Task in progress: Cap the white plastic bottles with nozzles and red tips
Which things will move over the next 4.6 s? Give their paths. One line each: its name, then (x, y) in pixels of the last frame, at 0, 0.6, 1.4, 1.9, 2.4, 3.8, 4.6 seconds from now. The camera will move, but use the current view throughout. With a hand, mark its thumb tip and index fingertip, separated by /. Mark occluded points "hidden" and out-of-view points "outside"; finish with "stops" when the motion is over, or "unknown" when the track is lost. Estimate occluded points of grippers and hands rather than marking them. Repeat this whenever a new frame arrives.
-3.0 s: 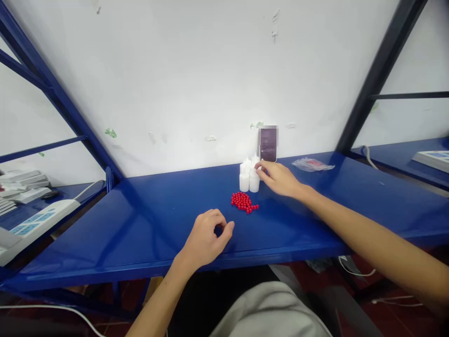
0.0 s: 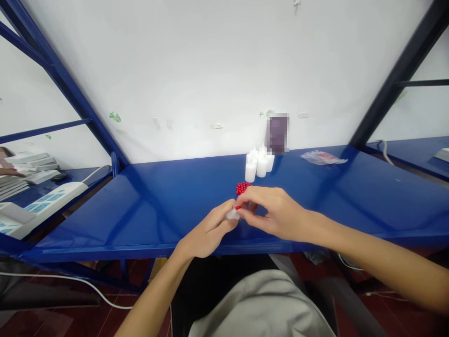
white nozzle cap: (232, 213) (227, 210) (208, 186) stops
white nozzle cap: hidden hidden (228, 216) (230, 220) hidden (205, 182) (205, 182)
white nozzle cap: hidden hidden hidden hidden hidden (217, 207) (215, 217)
small red tip: (239, 208) (228, 201) (206, 179) (206, 179) (206, 179) hidden hidden
left hand: (238, 216)/(244, 220) (227, 202)/(231, 221) (240, 207)/(239, 224) (236, 202)/(236, 226) (229, 208)/(228, 225) (215, 199)/(225, 206) (217, 200)/(221, 220)
right hand: (242, 213)/(238, 213) (231, 204)/(231, 202) (262, 196)/(264, 195) (242, 206)/(239, 206) (228, 217)/(226, 218) (238, 191)/(240, 193) (221, 209)/(219, 209)

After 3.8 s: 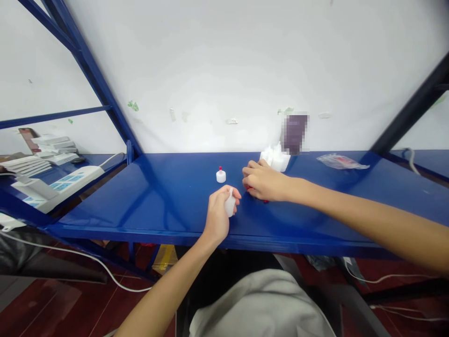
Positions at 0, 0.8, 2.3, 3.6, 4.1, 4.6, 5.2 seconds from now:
white nozzle cap: (230, 201) (228, 210) (220, 171) stops
white nozzle cap: (230, 208) hidden (229, 206) (220, 162) (220, 166) stops
white nozzle cap: hidden hidden (229, 212) (233, 203) (236, 209) (238, 216) hidden
left hand: (230, 192)/(239, 200) (232, 193)/(235, 213) (228, 186)/(237, 208) (234, 191)/(242, 201) (249, 194)/(254, 206) (255, 214)/(256, 224) (237, 213)/(241, 224)
right hand: (250, 188)/(251, 190) (237, 202)/(234, 202) (247, 190)/(247, 191) (220, 156)/(220, 157) (250, 184)/(249, 184) (237, 177)/(236, 180) (237, 220)/(233, 221)

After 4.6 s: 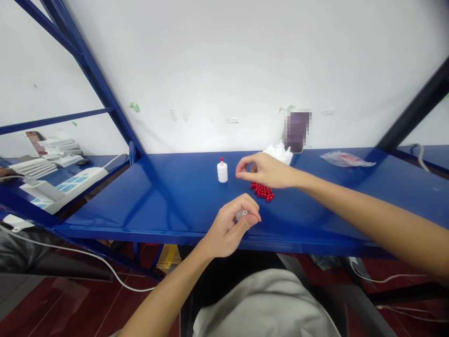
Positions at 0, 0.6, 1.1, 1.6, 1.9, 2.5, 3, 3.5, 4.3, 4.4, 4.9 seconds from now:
white nozzle cap: (241, 216) hidden hidden (231, 152) (221, 158) stops
white nozzle cap: hidden (265, 163) (265, 163) (265, 163) (265, 163) (265, 163) (265, 161) (228, 177) (238, 194) (240, 198) (240, 208)
white nozzle cap: hidden hidden hidden hidden hidden hidden (264, 168) (229, 182) hidden hidden hidden
white nozzle cap: hidden hidden hidden hidden hidden hidden (263, 171) (229, 186) hidden hidden hidden
white nozzle cap: hidden hidden hidden hidden hidden hidden (262, 174) (229, 189) hidden hidden hidden
white nozzle cap: hidden hidden hidden hidden hidden hidden (262, 177) (230, 192) hidden hidden hidden
left hand: (257, 214)/(258, 224) (239, 213)/(243, 224) (236, 212)/(241, 223) (237, 190)/(239, 199) (244, 198)/(228, 212) (240, 200)/(227, 213) (224, 180)/(227, 191) (218, 179)/(222, 189) (241, 198)/(247, 199) (242, 201)/(248, 206) (242, 192)/(245, 219)
right hand: (239, 177)/(238, 179) (239, 219)/(235, 220) (235, 215)/(241, 219) (234, 146)/(234, 148) (219, 152)/(221, 153) (233, 149)/(235, 149) (262, 163)/(262, 162) (238, 167)/(232, 164) (272, 192)/(272, 194) (264, 190)/(265, 192) (245, 201)/(246, 203)

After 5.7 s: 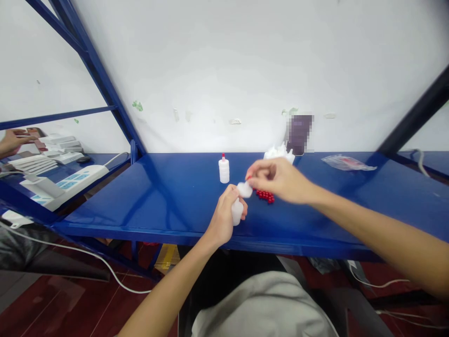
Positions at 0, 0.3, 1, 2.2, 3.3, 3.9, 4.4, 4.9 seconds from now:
white nozzle cap: (244, 189) (232, 187) (231, 174) stops
white nozzle cap: (237, 206) (250, 216) (236, 204) (237, 210) (231, 169) stops
small red tip: (248, 179) (233, 181) hidden (233, 164) hidden hidden hidden hidden
left hand: (240, 191)/(244, 202) (256, 200)/(256, 215) (234, 189)/(245, 203) (241, 194)/(243, 216) (235, 193)/(243, 208) (234, 188)/(243, 206) (235, 196)/(237, 215) (236, 196)/(242, 208)
right hand: (248, 181)/(247, 183) (236, 182)/(234, 183) (233, 166)/(232, 162) (247, 205)/(242, 207) (245, 172)/(248, 174) (245, 179)/(247, 181) (239, 203)/(234, 203) (239, 198)/(236, 200)

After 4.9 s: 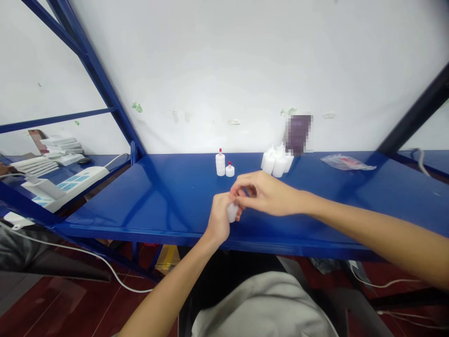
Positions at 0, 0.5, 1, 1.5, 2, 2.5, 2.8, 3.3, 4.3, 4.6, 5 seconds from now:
white nozzle cap: (232, 209) (229, 162) stops
white nozzle cap: (237, 208) (238, 205) (236, 205) (233, 206) (230, 210) (230, 160) (230, 157) (230, 161) stops
white nozzle cap: hidden hidden (236, 211) (233, 212) (230, 215) (229, 206) (234, 206) (235, 208) (231, 206) (228, 208) (227, 211)
small red tip: hidden hidden hidden hidden hidden hidden hidden hidden hidden (228, 199) (233, 174)
left hand: (234, 196)/(240, 209) (240, 189)/(247, 199) (236, 184)/(247, 206) (231, 183)/(241, 207) (233, 192)/(236, 211) (226, 188)/(235, 191) (234, 194)/(241, 200) (237, 193)/(244, 201) (230, 189)/(234, 199) (230, 191)/(236, 199) (234, 199)/(237, 201)
right hand: (237, 199)/(235, 201) (231, 158)/(231, 158) (256, 182)/(254, 182) (246, 179)/(246, 182) (238, 202)/(234, 203) (235, 154)/(233, 156) (232, 153)/(231, 154) (248, 174)/(252, 174) (231, 194)/(229, 199) (229, 196)/(230, 201) (230, 205)/(234, 208)

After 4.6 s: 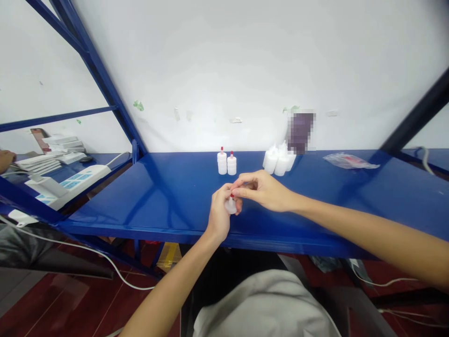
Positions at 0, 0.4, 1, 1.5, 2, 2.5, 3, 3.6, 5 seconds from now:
white nozzle cap: (231, 206) (230, 209) (238, 152) (232, 154) stops
small red tip: (232, 197) (236, 171) (241, 143) (231, 148) stops
white nozzle cap: hidden hidden hidden hidden hidden (252, 165) (241, 179) (245, 176) (259, 170)
left hand: (233, 189)/(238, 197) (237, 197)/(240, 199) (231, 185)/(234, 182) (252, 196)/(257, 203) (247, 214)/(248, 222) (212, 178)/(210, 196) (228, 184)/(220, 202) (250, 179)/(243, 174) (260, 173)/(261, 171)
right hand: (232, 194)/(233, 199) (233, 203)/(236, 206) (240, 148)/(239, 150) (232, 148)/(232, 149) (275, 154)/(276, 153) (254, 160)/(253, 163) (275, 164)/(272, 164) (281, 177)/(282, 179) (272, 177)/(270, 167)

